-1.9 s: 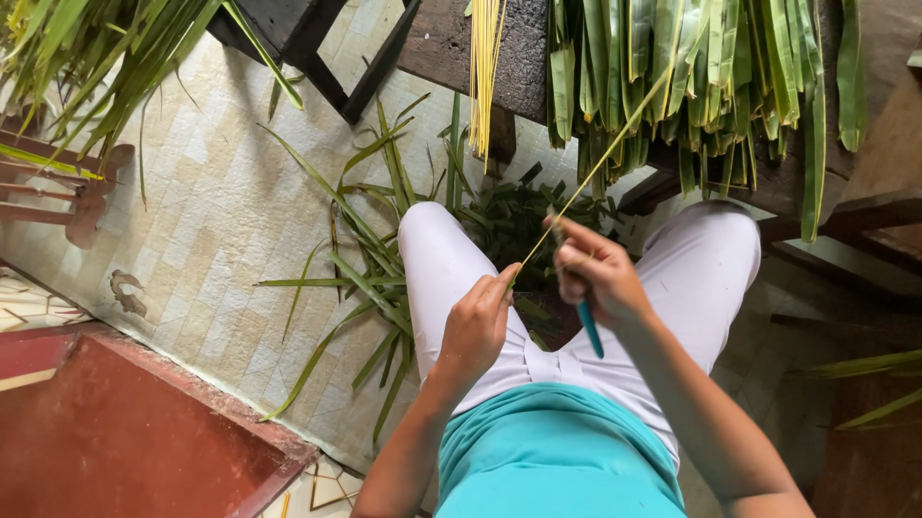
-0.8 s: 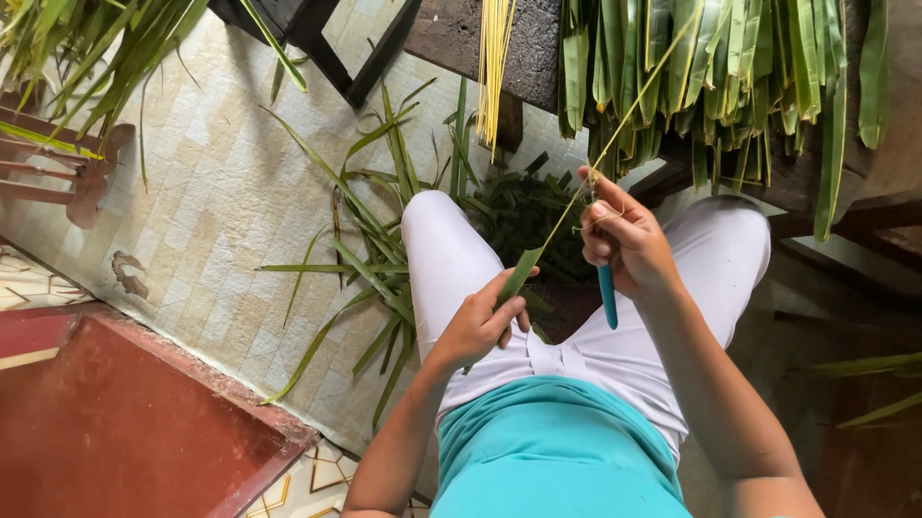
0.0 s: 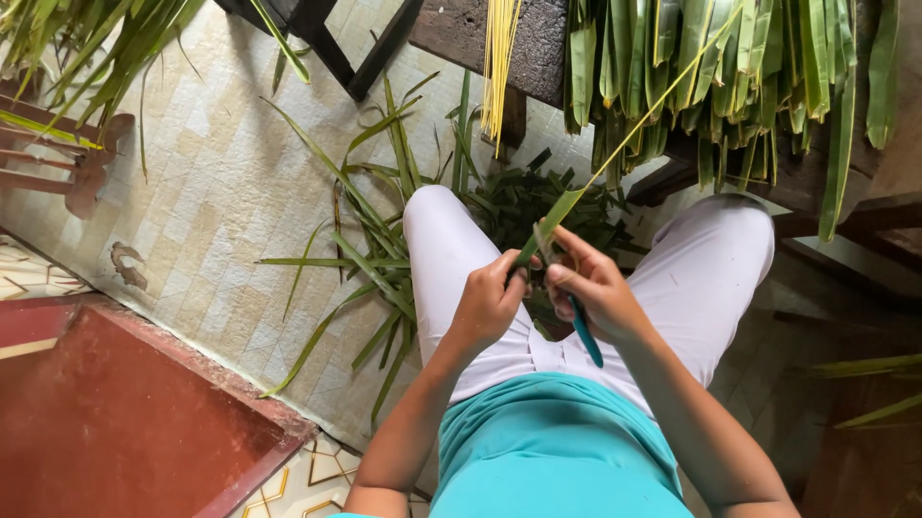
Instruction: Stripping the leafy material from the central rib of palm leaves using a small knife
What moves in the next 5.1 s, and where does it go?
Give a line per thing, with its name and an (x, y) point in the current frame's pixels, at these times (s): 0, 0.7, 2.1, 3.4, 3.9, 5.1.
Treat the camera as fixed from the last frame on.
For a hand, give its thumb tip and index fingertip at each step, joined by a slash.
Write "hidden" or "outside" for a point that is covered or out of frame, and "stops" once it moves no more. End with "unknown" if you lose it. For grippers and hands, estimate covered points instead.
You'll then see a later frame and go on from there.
small knife with teal handle: (569, 302) (561, 305) (593, 269) (622, 247) (604, 262) (601, 274)
thin yellow palm leaf rib: (619, 148) (682, 139) (660, 129) (642, 139) (642, 133) (627, 147)
left hand: (521, 270)/(538, 267) (539, 260)/(539, 246) (531, 249)/(537, 231) (508, 270)/(519, 242) (518, 264)/(531, 249) (524, 270)/(537, 263)
right hand: (555, 268)/(552, 222) (545, 276)/(543, 226) (578, 231)/(577, 191) (621, 192)/(617, 150) (595, 211)/(588, 175) (588, 228)/(581, 189)

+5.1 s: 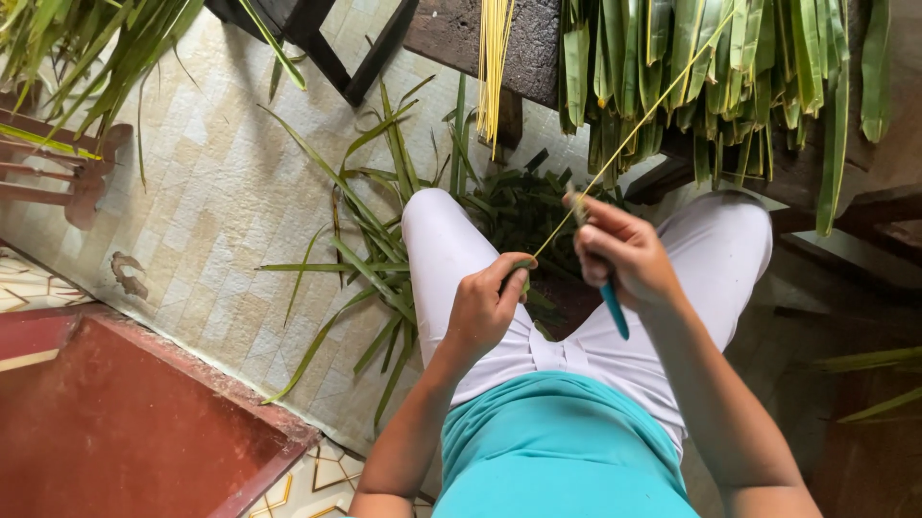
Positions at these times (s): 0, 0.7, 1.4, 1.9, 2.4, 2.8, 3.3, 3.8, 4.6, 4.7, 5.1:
small knife with teal handle: (599, 273) (570, 276) (574, 280) (587, 268) (607, 273) (632, 237) (580, 265) (579, 265) (601, 248) (601, 246) (609, 243)
thin yellow palm leaf rib: (622, 147) (425, 178) (467, 263) (485, 284) (493, 303) (497, 308) (500, 279) (505, 286) (511, 303) (508, 303) (500, 287)
left hand: (522, 270)/(536, 263) (518, 216)/(521, 218) (542, 233)/(551, 231) (550, 235)/(558, 238) (549, 264)/(562, 264) (530, 283)/(544, 283) (535, 238)/(548, 230) (543, 251)/(556, 246) (533, 277)/(549, 275) (529, 278)/(545, 275) (525, 259)/(539, 247)
right hand: (585, 228)/(578, 189) (554, 243)/(555, 197) (568, 245)/(567, 213) (572, 246)/(573, 199) (588, 235)/(617, 170) (623, 197)/(628, 157) (563, 244)/(600, 178) (562, 248)/(607, 176) (584, 226)/(585, 170) (583, 224)/(582, 172) (593, 208)/(599, 164)

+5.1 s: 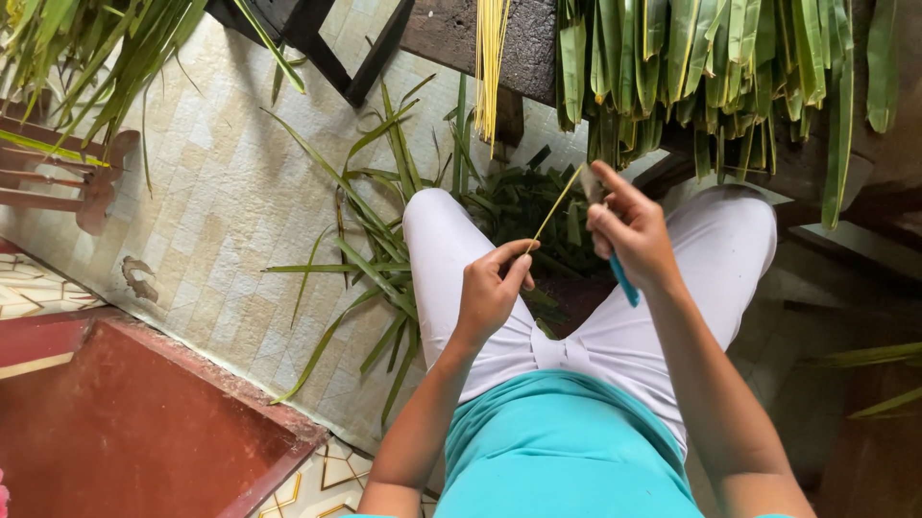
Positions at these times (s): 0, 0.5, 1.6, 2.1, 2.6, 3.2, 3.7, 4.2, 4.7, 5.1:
small knife with teal handle: (609, 242) (593, 264) (600, 244) (569, 298) (629, 234) (601, 266) (573, 299) (586, 290) (616, 245) (567, 303)
left hand: (525, 259)/(539, 247) (539, 256)/(553, 249) (527, 275)/(544, 272) (534, 260)/(548, 255) (528, 283)/(539, 279) (532, 271)/(543, 267) (529, 263)/(541, 261) (526, 267)/(537, 263) (527, 278)/(540, 278) (527, 269)/(540, 267)
right hand: (592, 207)/(598, 161) (579, 228)/(575, 194) (587, 208)/(580, 172) (549, 275)/(543, 231) (620, 190)/(615, 152) (587, 223)/(581, 187) (557, 266)/(551, 227) (566, 253)/(560, 212) (610, 200)/(602, 163) (553, 277)/(541, 241)

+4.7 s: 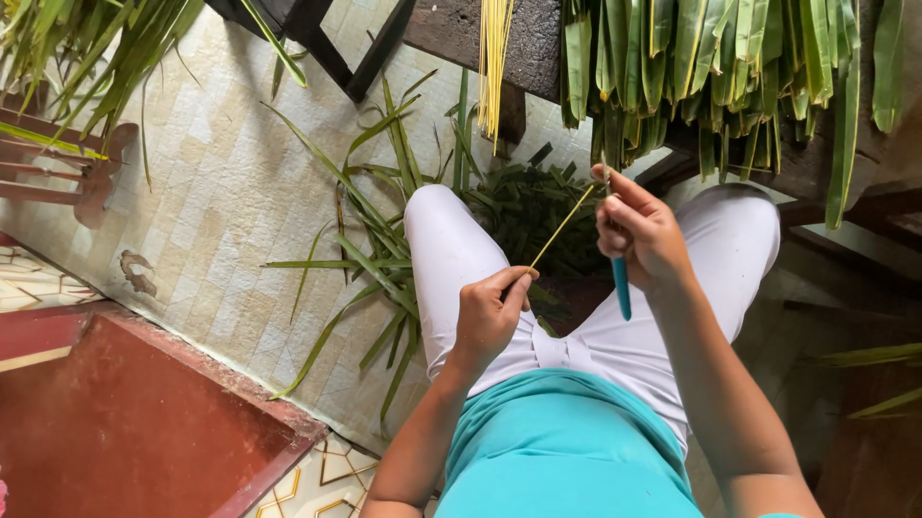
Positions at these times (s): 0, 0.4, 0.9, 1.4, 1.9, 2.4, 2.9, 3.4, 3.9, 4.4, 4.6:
small knife with teal handle: (615, 245) (566, 302) (594, 265) (603, 258) (574, 290) (579, 291) (563, 306) (616, 262) (627, 250) (577, 294) (627, 240)
thin yellow palm leaf rib: (506, 298) (508, 292) (498, 297) (503, 301) (502, 296) (505, 290) (515, 276) (506, 293) stops
left hand: (526, 278)/(539, 278) (526, 268)/(539, 267) (517, 277)/(531, 277) (521, 280)/(534, 276) (521, 272)/(533, 276) (524, 269)/(535, 267) (522, 269)/(530, 261) (514, 285)/(525, 276) (514, 295)/(526, 290) (512, 293)/(523, 288) (506, 299)/(517, 293)
right hand: (608, 200)/(601, 163) (552, 276)/(540, 241) (580, 226)/(574, 188) (591, 213)/(581, 177) (560, 260)/(549, 224) (560, 262)/(551, 217) (546, 277)/(535, 241) (609, 211)/(603, 171) (621, 203)/(613, 164) (562, 260)/(554, 223) (621, 190)/(618, 149)

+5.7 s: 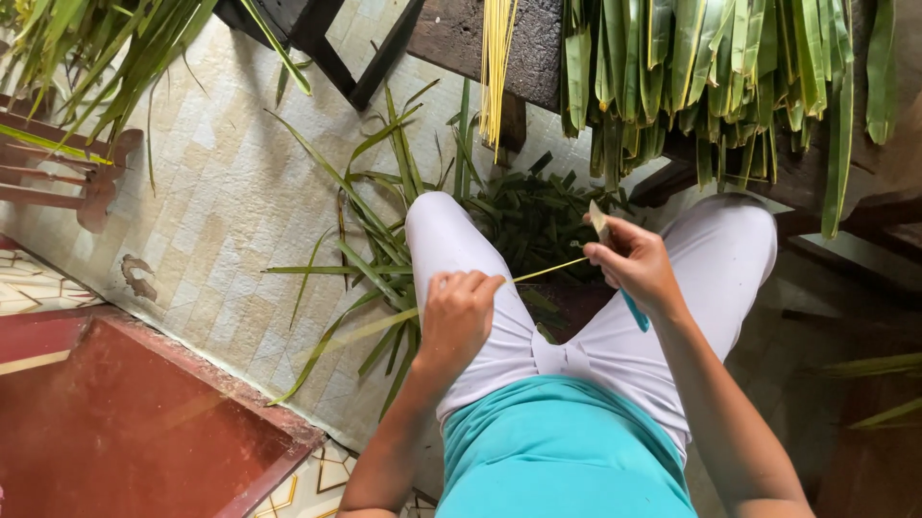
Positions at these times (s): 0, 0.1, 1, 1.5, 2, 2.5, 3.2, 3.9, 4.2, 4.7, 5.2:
small knife with teal handle: (618, 268) (612, 280) (571, 273) (572, 271) (572, 266) (571, 267) (568, 266) (579, 264) (581, 254) (557, 272) (563, 281)
thin yellow palm leaf rib: (454, 298) (440, 267) outside hidden hidden hidden hidden hidden hidden hidden hidden
long green palm leaf: hidden hidden hidden hidden hidden (552, 4) outside outside (563, 50) (607, 62) (615, 70)
left hand: (489, 291)/(504, 277) (483, 269)/(496, 259) (502, 119)/(503, 99) (493, 99)/(486, 70) (568, 123)/(561, 111) (553, 107)/(536, 99) (537, 84)/(544, 84) (540, 120)/(555, 125) (529, 202)/(538, 208) (527, 231)/(536, 253) (523, 235)/(527, 257)
right hand: (585, 246)/(594, 212) (584, 258)/(585, 229) (555, 243)/(554, 221) (557, 242)/(553, 223) (559, 238)/(552, 218) (559, 239)/(552, 219) (562, 235)/(550, 216) (568, 229)/(560, 214) (571, 227)/(564, 194) (543, 250)/(530, 210) (548, 261)/(535, 229)

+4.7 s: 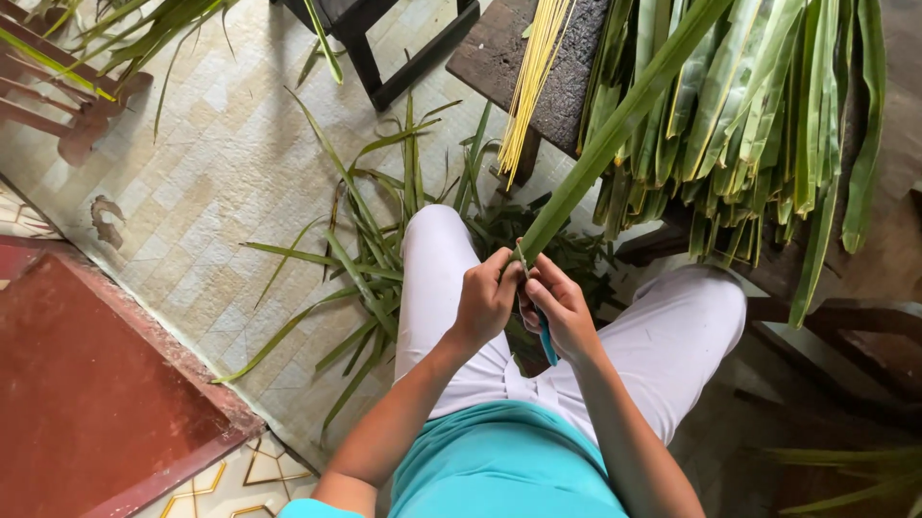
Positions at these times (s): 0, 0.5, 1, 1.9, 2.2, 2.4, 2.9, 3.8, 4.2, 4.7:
small knife with teal handle: (537, 305) (541, 315) (577, 292) (587, 282) (584, 280) (556, 299) (578, 276) (584, 270) (575, 280) (577, 277)
long green palm leaf: (622, 122) (627, 131) (611, 152) (635, 150) (649, 154) (625, 163) (629, 168) (635, 179) (631, 186) (640, 182)
left hand: (519, 261)/(523, 284) (514, 264)/(513, 285) (518, 298)/(520, 319) (512, 321)/(506, 337) (506, 315)/(517, 309) (529, 289)/(542, 273) (497, 309)/(513, 307) (504, 317)/(513, 291) (524, 293)/(540, 278) (503, 297)/(514, 274)
right hand: (528, 281)/(523, 241) (530, 293)/(524, 260) (572, 257)/(571, 222) (592, 246)/(593, 213) (584, 250)/(593, 218) (553, 272)/(562, 239) (574, 251)/(586, 221) (583, 247)/(597, 211) (568, 258)/(586, 221) (572, 249)/(589, 217)

